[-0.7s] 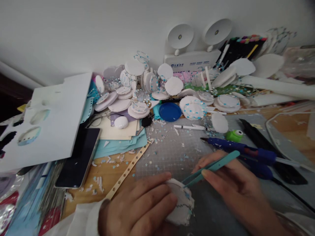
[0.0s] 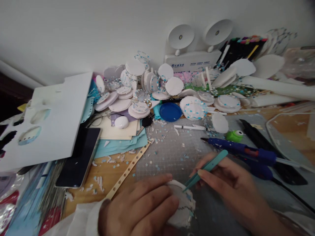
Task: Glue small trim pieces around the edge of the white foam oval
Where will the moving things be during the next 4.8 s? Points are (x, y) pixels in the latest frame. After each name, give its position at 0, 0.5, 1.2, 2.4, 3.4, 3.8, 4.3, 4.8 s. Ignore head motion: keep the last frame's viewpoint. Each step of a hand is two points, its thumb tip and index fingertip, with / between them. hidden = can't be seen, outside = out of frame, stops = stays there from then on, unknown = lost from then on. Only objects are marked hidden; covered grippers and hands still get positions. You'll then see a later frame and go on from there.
teal tweezers: (207, 170) (205, 169) (252, 172) (229, 166) (222, 190) (221, 184) (215, 179) (170, 205)
white foam oval with blue trim: (179, 204) (180, 208) (175, 202) (174, 202) (172, 205) stops
tiny light blue trim piece: hidden hidden hidden (186, 158) (174, 183) (173, 182) (174, 183) hidden
left hand: (176, 228)/(174, 202) (177, 235)/(174, 202) (174, 229)/(170, 190) (172, 221)/(174, 184) (172, 186)/(175, 188) (168, 183)/(175, 188) (168, 183)/(175, 188) (173, 200)/(181, 206)
right hand: (196, 169)/(197, 172) (199, 166)/(198, 171) (222, 164)/(226, 163) (209, 162)/(216, 168) (202, 189)/(214, 194) (204, 183)/(215, 186) (200, 176)/(209, 178) (183, 235)/outside

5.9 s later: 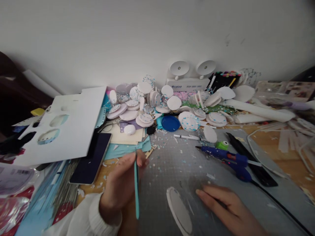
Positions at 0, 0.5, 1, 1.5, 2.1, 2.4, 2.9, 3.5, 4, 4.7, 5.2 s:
teal tweezers: (136, 186) (149, 194) (154, 206) (155, 204) (161, 196) (160, 196) (160, 197) (160, 198) (157, 204) (157, 206) (217, 167)
white foam oval with blue trim: (179, 211) (176, 194) stops
blue hot glue gun: (230, 158) (230, 158) (229, 158) (234, 142) (211, 165) (210, 166) (210, 166) (220, 164) (228, 158) (230, 155) (230, 155)
tiny light blue trim piece: hidden hidden (166, 173) (165, 170) (169, 177) (170, 177) (169, 178) (166, 174) (163, 172) (157, 165) (170, 165)
left hand: (136, 154)/(137, 169) (150, 163)/(149, 181) (167, 181)/(161, 203) (166, 177)/(160, 198) (169, 180)/(159, 202) (170, 182)/(162, 202) (170, 182)/(162, 201) (171, 183)/(162, 205) (166, 181)/(168, 201) (158, 174)/(154, 191) (179, 212)/(171, 166)
right hand: (198, 191)/(214, 213) (185, 197)/(197, 215) (229, 167)/(239, 171) (218, 152)/(230, 153) (204, 173)/(208, 175) (204, 173)/(207, 174) (202, 172)/(206, 173) (208, 164)/(213, 160) (227, 163)/(237, 166) (171, 210)/(155, 201) (197, 163)/(194, 164)

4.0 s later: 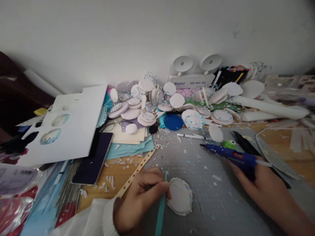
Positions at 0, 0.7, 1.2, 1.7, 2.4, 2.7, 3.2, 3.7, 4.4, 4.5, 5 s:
teal tweezers: (161, 207) (161, 210) (226, 170) (220, 158) (230, 172) (230, 177) (229, 179) (220, 169) (211, 168) (211, 167) (203, 168)
white foam oval with blue trim: (180, 196) (180, 196) (180, 196) (181, 195) (187, 197) (186, 198) (186, 199) (186, 201) (187, 199) (187, 199) (189, 202)
tiny light blue trim piece: (167, 172) (160, 165) (174, 166) (189, 166) (193, 185) (191, 188) (191, 187) (190, 189) (190, 189) (190, 189) (191, 195)
left hand: (170, 183)/(172, 204) (162, 175)/(158, 193) (185, 216)/(175, 167) (182, 235)/(179, 175) (187, 212)/(184, 181) (186, 213)/(185, 181) (188, 217)/(185, 182) (186, 219)/(183, 183) (189, 214)/(183, 184) (189, 215)/(183, 184) (182, 207)/(184, 188)
right hand: (234, 163)/(245, 167) (177, 217)/(158, 205) (203, 164)/(200, 166) (209, 158)/(211, 159) (216, 173)/(218, 175) (213, 181)/(214, 181) (209, 183)/(211, 181) (209, 174)/(209, 173) (202, 172)/(204, 172) (202, 172)/(204, 172) (198, 168)/(199, 171)

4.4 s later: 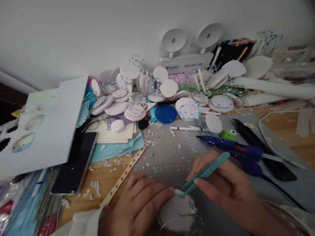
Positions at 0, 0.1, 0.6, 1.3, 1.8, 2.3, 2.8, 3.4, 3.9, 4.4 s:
teal tweezers: (207, 172) (206, 171) (197, 170) (206, 173) (241, 166) (212, 167) (212, 157) (179, 164) (168, 165) (206, 177)
white foam oval with blue trim: (177, 211) (177, 211) (179, 216) (178, 214) (176, 218) (172, 207) (170, 207) stops
tiny light blue trim piece: (182, 196) (182, 196) (184, 201) (182, 198) (177, 202) hidden hidden hidden hidden hidden
tiny light blue trim piece: hidden hidden hidden hidden hidden hidden hidden hidden (153, 170) (164, 179)
left hand: (179, 232)/(173, 192) (179, 233)/(173, 192) (170, 223)/(174, 197) (170, 219)/(172, 192) (147, 216)/(169, 197) outside/(169, 187) outside/(168, 190) (121, 167)/(114, 196) (128, 166)/(129, 173) (153, 186)/(156, 181)
right hand: (196, 176)/(198, 179) (195, 176)/(198, 178) (191, 172)/(192, 173) (198, 175)/(199, 176) (210, 160)/(216, 161) (194, 161)/(196, 163) (194, 159)/(195, 158) (168, 166)/(168, 170) (163, 164)/(162, 168) (195, 178)/(201, 181)

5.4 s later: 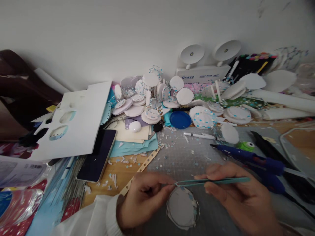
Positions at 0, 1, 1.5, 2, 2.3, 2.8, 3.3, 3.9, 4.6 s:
teal tweezers: (214, 182) (221, 187) (173, 207) (171, 222) (165, 218) (166, 220) (166, 217) (166, 219) (165, 221)
blue hot glue gun: (255, 162) (255, 162) (255, 162) (255, 162) (256, 157) (228, 174) (225, 174) (222, 175) (221, 174)
tiny light blue trim piece: (176, 184) (176, 176) (162, 177) (168, 175) (170, 177) (174, 185) (176, 187) stops
left hand: (172, 184)/(177, 187) (175, 181)/(175, 175) (172, 193)/(165, 210) (174, 194)/(172, 206) (172, 196)/(165, 209) (175, 204)/(159, 210) (174, 210)/(157, 210) (176, 209)/(158, 210) (180, 212)/(158, 211)
right hand: (203, 183)/(211, 183) (208, 184)/(216, 194) outside (266, 187)/(281, 179) (257, 169)/(261, 172) (222, 179)/(227, 183) (221, 179)/(225, 186) (220, 180)/(225, 186) (217, 180)/(219, 185)

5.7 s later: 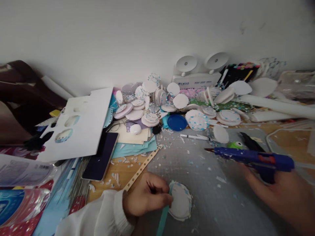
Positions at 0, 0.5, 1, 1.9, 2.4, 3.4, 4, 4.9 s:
teal tweezers: (165, 211) (166, 210) (168, 209) (212, 160) (216, 160) (212, 177) (212, 181) (207, 162)
white foam oval with blue trim: (180, 202) (180, 202) (180, 202) (179, 200) (180, 198) (181, 203) (181, 204) (186, 206)
blue hot glue gun: (256, 161) (260, 163) (264, 166) stops
tiny light blue trim piece: (173, 182) (170, 178) (165, 170) (185, 168) (189, 168) (183, 184) (182, 185) hidden
left hand: (176, 200)/(161, 206) (173, 196)/(169, 206) (166, 186)/(153, 198) (170, 180)/(172, 187) (174, 187)/(175, 185) (178, 191)/(179, 188) (178, 191)/(179, 187) (179, 190)/(184, 185)

